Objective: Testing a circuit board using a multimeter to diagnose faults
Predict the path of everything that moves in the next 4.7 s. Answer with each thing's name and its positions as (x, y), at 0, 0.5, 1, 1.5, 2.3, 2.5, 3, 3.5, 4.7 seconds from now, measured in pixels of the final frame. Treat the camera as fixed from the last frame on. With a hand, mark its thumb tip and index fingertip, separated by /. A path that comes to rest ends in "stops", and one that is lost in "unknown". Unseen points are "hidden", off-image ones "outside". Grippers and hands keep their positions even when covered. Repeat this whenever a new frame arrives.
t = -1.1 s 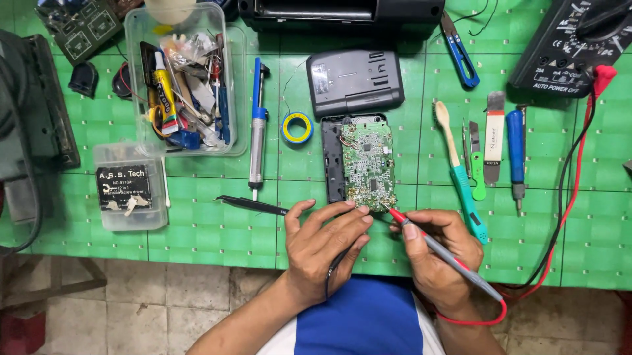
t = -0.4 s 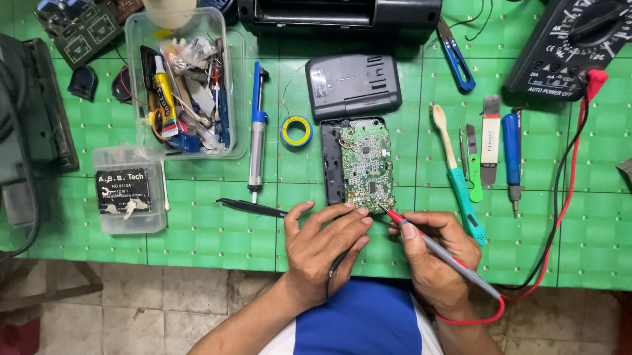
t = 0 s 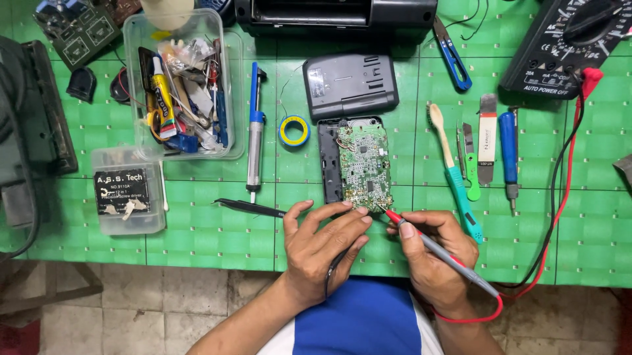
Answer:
red and grey multimeter probe: (439, 252) (440, 254) (449, 257) (448, 267) (613, 235) (593, 209) (512, 178) (496, 178) (496, 178)
black multimeter probe: (343, 253) (344, 252) (345, 253) (349, 258) (584, 212) (563, 190) (489, 174) (478, 160) (478, 160)
left hand: (365, 234)/(369, 222) (365, 232)/(369, 220) (366, 233)/(371, 221) (365, 248)/(370, 231) (577, 265)/(610, 206) (535, 249)/(595, 195) (330, 250)/(337, 239) (327, 210)/(316, 180) (368, 230)/(339, 182)
right hand: (404, 223)/(406, 216) (405, 225)/(407, 218) (416, 225)/(417, 221) (417, 236)/(421, 226) (574, 264)/(619, 213) (574, 226)/(588, 189) (490, 184)/(494, 160) (481, 203)/(486, 179) (396, 213)/(391, 186)

